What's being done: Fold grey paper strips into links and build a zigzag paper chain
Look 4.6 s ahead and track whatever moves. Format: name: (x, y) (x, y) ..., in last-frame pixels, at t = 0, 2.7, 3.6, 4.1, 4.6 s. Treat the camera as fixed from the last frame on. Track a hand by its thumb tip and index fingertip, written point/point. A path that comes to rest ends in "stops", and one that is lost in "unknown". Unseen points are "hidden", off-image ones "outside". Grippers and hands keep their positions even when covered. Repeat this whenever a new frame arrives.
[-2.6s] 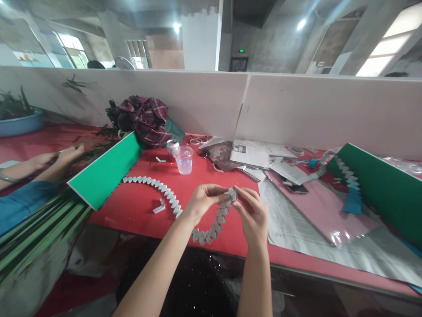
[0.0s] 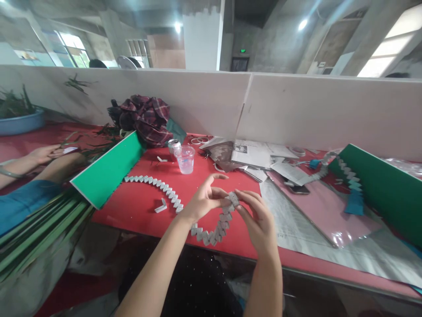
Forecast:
smartphone with decorated case: (298, 189) hidden (319, 213) (263, 199) (261, 198)
left hand: (233, 201)/(228, 179) (235, 199)/(233, 187) (237, 206)/(239, 192) (253, 199)/(256, 197) (250, 197)/(252, 193)

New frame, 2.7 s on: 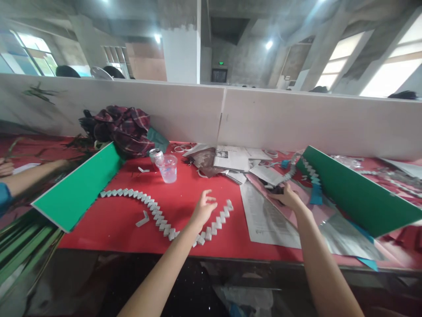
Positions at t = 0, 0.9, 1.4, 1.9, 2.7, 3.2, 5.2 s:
smartphone with decorated case: hidden (286, 207) (237, 201) (234, 200) (297, 207) hidden (295, 206)
folded grey paper link: (146, 214) (146, 214) (146, 214) (146, 214) (146, 214) (146, 214) (127, 211)
left hand: (215, 203)/(213, 192) (218, 210)/(219, 196) (230, 202)/(234, 200) (227, 200)/(230, 196) (233, 228)/(234, 211) (232, 228)/(234, 209) (152, 207)/(147, 206)

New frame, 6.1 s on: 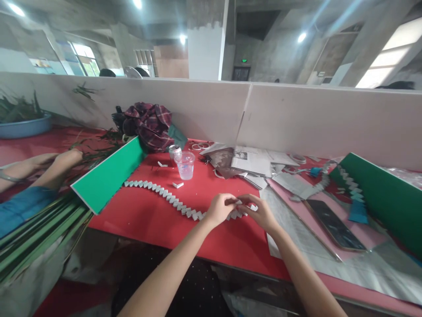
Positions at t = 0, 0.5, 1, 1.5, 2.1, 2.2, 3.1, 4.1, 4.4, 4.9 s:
grey zigzag paper chain: (185, 210) (185, 211) (184, 211) (188, 210) (189, 226) stops
folded grey paper link: (236, 202) (255, 192) (257, 188) (259, 194) (251, 199) (249, 195) (244, 197) stops
left hand: (238, 204)/(241, 204) (242, 218)/(239, 206) (235, 204)/(234, 201) (246, 204)/(251, 206) (237, 192)/(239, 194) (234, 191)/(234, 193) (241, 198)/(242, 197) (237, 197)/(235, 195) stops
right hand: (240, 206)/(238, 200) (255, 192)/(254, 193) (261, 190)/(259, 190) (259, 195)/(256, 197) (253, 203)/(251, 204) (252, 198)/(251, 200) (245, 200)/(243, 199) (245, 202)/(239, 198) (245, 200)/(240, 200) (246, 200)/(242, 199)

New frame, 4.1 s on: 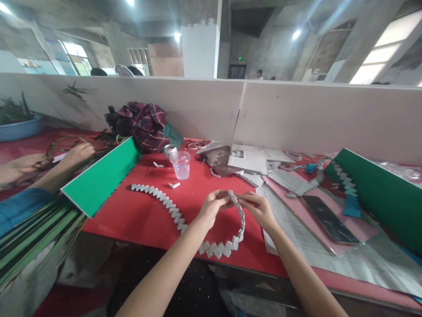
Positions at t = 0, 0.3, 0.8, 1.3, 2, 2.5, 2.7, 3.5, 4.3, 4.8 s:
left hand: (232, 196)/(230, 194) (234, 196)/(232, 195) (233, 197)/(233, 195) (233, 197)/(233, 195) (237, 198)/(237, 196) (234, 199)/(239, 195) (235, 201)/(241, 194) (236, 199)/(235, 200) stops
right hand: (241, 201)/(235, 196) (241, 198)/(235, 199) (241, 198)/(238, 197) (241, 200)/(238, 197) (242, 200)/(240, 199) (241, 202)/(237, 203) (242, 201)/(238, 202) (241, 200)/(237, 199) (238, 201)/(239, 201) (238, 202)/(240, 205)

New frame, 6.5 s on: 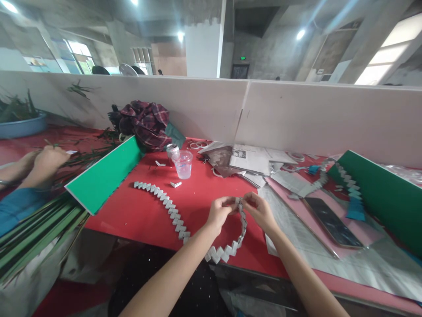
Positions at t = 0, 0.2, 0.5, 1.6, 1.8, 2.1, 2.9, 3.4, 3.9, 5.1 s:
grey zigzag paper chain: (183, 232) (183, 232) (183, 232) (176, 233) (173, 234) stops
left hand: (241, 204)/(240, 200) (243, 210)/(241, 197) (239, 206)/(236, 197) (232, 197)/(236, 191) (231, 198)/(237, 192) (231, 199)/(238, 194) (235, 198)/(238, 189) (236, 196)/(236, 197) (236, 199)/(228, 188) (235, 201)/(228, 188)
right hand: (241, 200)/(243, 203) (242, 199)/(244, 202) (240, 200)/(241, 203) (241, 204)/(244, 200) (240, 206)/(245, 204) (241, 206)/(245, 204) (241, 203)/(244, 201) (242, 204)/(244, 203) (242, 205)/(245, 203) (241, 206)/(238, 196)

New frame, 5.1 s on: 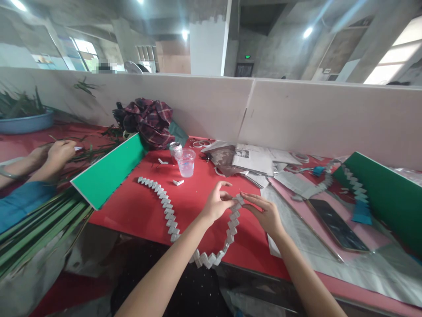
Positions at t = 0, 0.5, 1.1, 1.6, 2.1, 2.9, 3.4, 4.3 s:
folded grey paper link: (179, 182) (179, 182) (179, 182) (179, 182) (179, 182) (179, 182) (177, 180) (229, 190)
left hand: (238, 201)/(232, 187) (240, 202)/(234, 189) (241, 204)/(235, 190) (241, 207)/(242, 193) (240, 207)/(242, 192) (227, 200)/(231, 194) (184, 188)/(184, 182) (232, 193)/(231, 181)
right hand: (244, 205)/(241, 195) (248, 205)/(242, 197) (248, 204)/(243, 200) (242, 203)/(243, 208) (244, 201)/(240, 201) stops

